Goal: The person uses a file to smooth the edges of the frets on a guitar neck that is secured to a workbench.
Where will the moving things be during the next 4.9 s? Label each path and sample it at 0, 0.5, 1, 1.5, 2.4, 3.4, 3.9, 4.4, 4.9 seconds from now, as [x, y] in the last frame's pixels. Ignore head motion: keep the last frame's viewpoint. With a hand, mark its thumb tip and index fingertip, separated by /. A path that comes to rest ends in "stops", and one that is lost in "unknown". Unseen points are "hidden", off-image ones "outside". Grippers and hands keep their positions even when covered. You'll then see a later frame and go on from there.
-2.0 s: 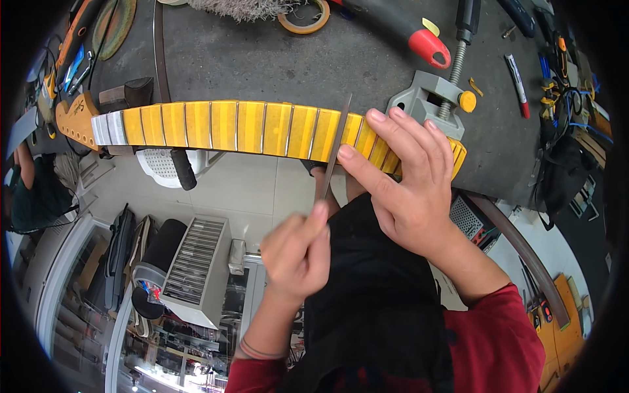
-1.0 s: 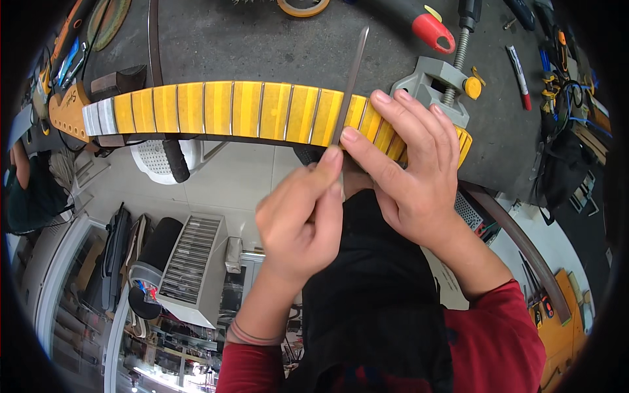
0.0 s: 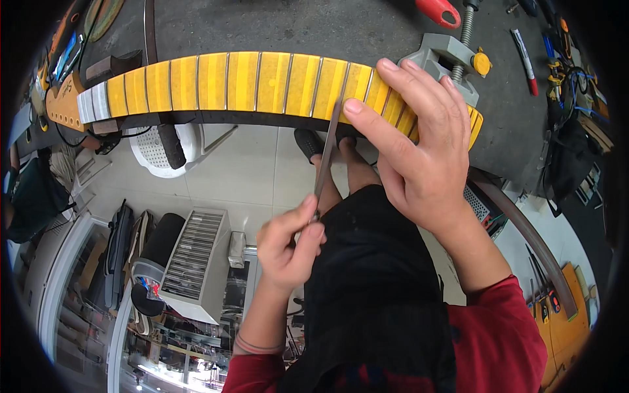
metal fret file with wooden handle: [323, 172] [320, 176] [335, 109] [345, 76] [303, 308] [289, 323] [253, 310] [186, 294] [200, 302]
gray duster brush with red and black handle: [432, 8] [432, 8] [432, 8] [432, 8] [432, 8] [432, 8] outside [376, 91] [375, 151]
left hand: [314, 225]/[308, 193] [318, 209]/[318, 185] [329, 181]/[328, 148] [332, 170]/[330, 134] [295, 321]/[297, 319] [302, 338]/[290, 333] [271, 328]/[261, 319] [203, 315]/[195, 299] [204, 316]/[205, 300]
right hand: [398, 136]/[350, 108] [392, 135]/[349, 109] [392, 137]/[350, 110] [393, 138]/[348, 110] [328, 289]/[330, 271] [324, 196]/[285, 179] outside [422, 172]/[433, 105] [396, 207]/[438, 159]

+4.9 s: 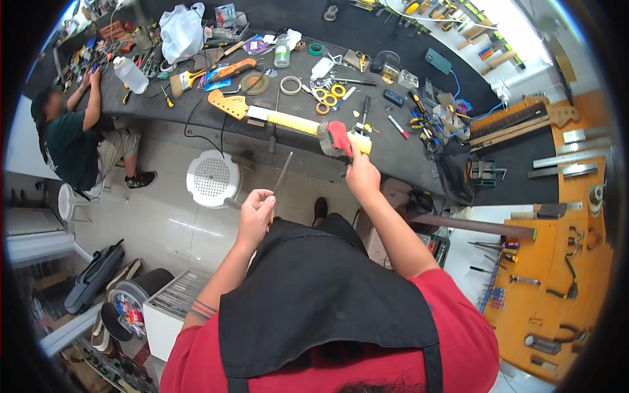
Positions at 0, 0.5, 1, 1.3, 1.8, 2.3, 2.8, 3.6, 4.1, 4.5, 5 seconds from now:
metal fret file with wooden handle: [277, 184] [297, 189] [292, 152] [307, 154] [318, 142] [324, 151] [328, 159] [326, 169] [329, 160] [327, 166] [331, 146]
gray duster brush with red and black handle: [339, 141] [332, 152] [333, 104] [313, 96] [364, 115] stops
left hand: [272, 196]/[272, 195] [282, 196]/[283, 199] [291, 163]/[287, 161] [310, 163]/[303, 159] [319, 152]/[313, 148] [323, 161]/[320, 153] [325, 173]/[325, 165] [324, 179]/[324, 171] [326, 175]/[325, 166] [326, 178]/[327, 169] [329, 167]/[329, 155]
right hand: [349, 169]/[355, 144] [330, 175]/[338, 160] [347, 122]/[351, 106] [331, 110]/[331, 94] [346, 139]/[336, 127] [347, 160]/[338, 144] stops

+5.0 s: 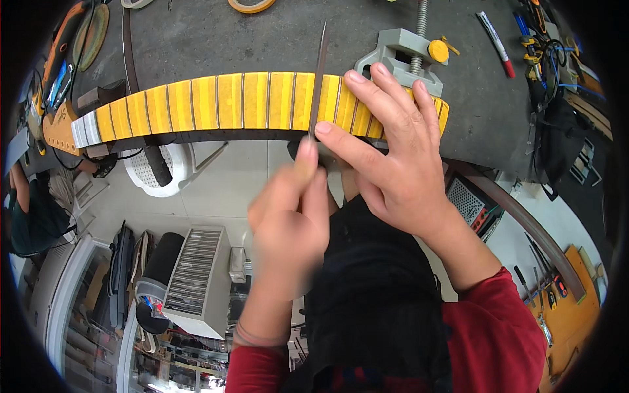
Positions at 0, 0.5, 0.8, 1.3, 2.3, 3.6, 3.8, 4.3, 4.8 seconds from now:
metal fret file with wooden handle: [314, 110] [319, 95] [293, 204] [322, 82] [312, 177] [312, 178] [321, 96] [317, 149] [311, 179]
left hand: [313, 179]/[310, 151] [316, 174]/[312, 144] [294, 239]/[290, 222] [310, 171]/[306, 137] [310, 213]/[307, 191] [310, 214]/[309, 192] [318, 177]/[315, 144] [313, 204]/[309, 179] [311, 210]/[308, 185]

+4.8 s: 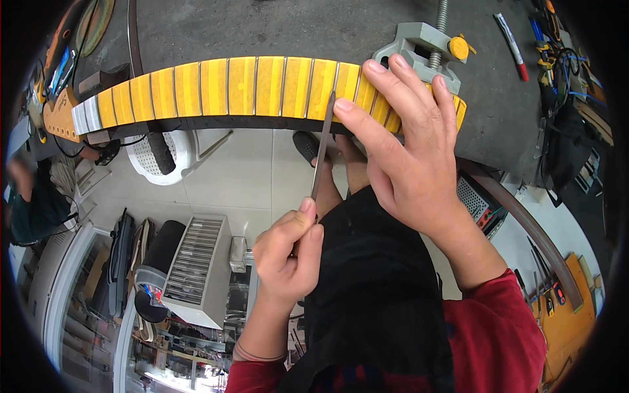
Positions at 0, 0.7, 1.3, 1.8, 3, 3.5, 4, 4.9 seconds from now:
metal fret file with wooden handle: [318, 172] [328, 120] [320, 143] [331, 73] [329, 77] [311, 178] [315, 183] [320, 160]
left hand: [317, 205]/[315, 178] [320, 188]/[320, 158] [320, 186]/[320, 158] [326, 164]/[324, 128] [326, 161]/[325, 125] [308, 224]/[303, 208] [312, 215]/[310, 196] [321, 200]/[321, 175]

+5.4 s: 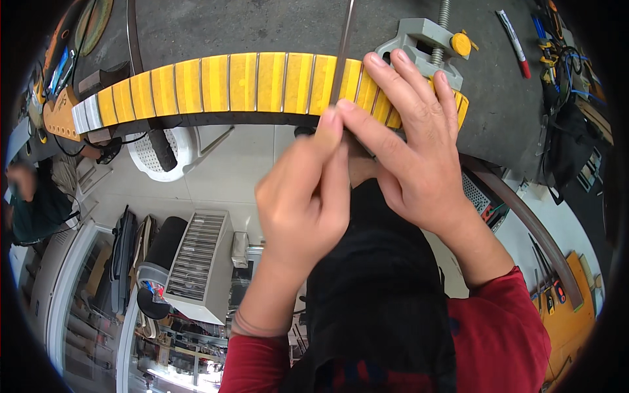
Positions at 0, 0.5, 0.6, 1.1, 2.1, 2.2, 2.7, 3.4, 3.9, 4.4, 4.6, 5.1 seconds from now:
metal fret file with wooden handle: [338, 79] [334, 111] [323, 171] [332, 125] [335, 109] [324, 169] [325, 84] [326, 169] [327, 155] [332, 86] [327, 160] [324, 158]
left hand: [329, 167]/[331, 139] [327, 180]/[326, 155] [321, 204]/[322, 185] [327, 181]/[326, 153] [330, 183]/[328, 153] [324, 210]/[321, 185] [308, 161]/[311, 119] [325, 203]/[327, 181] [319, 193]/[325, 172] [327, 167]/[331, 138] [323, 197]/[326, 175] [319, 200]/[324, 176]
right hand: [394, 141]/[342, 107] [393, 140]/[344, 107] [391, 140]/[343, 107] [385, 139]/[342, 109] [390, 140]/[345, 105] [389, 141]/[343, 106] [391, 135]/[346, 97] [388, 133]/[347, 97] [385, 134]/[345, 101] stops

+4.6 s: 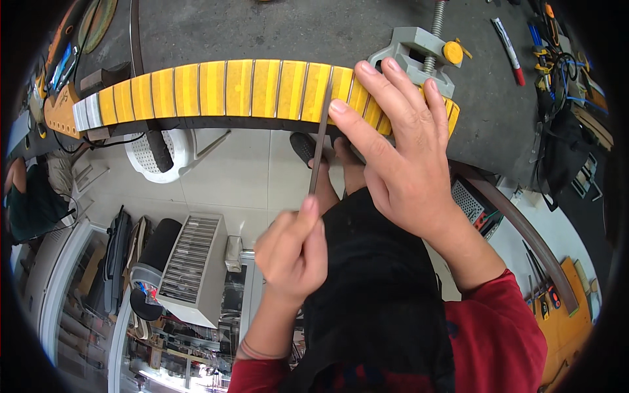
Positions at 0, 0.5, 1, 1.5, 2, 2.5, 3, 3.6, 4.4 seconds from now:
metal fret file with wooden handle: [316, 167] [312, 165] [323, 101] [326, 93] [320, 157] [316, 176] [322, 109] [322, 133] [314, 173]
left hand: [311, 203]/[314, 181] [307, 206]/[312, 183] [314, 178]/[319, 149] [317, 174]/[320, 141] [316, 203]/[317, 175] [306, 211]/[313, 191] [313, 184]/[316, 156] [311, 189]/[314, 164] [310, 208]/[312, 188]

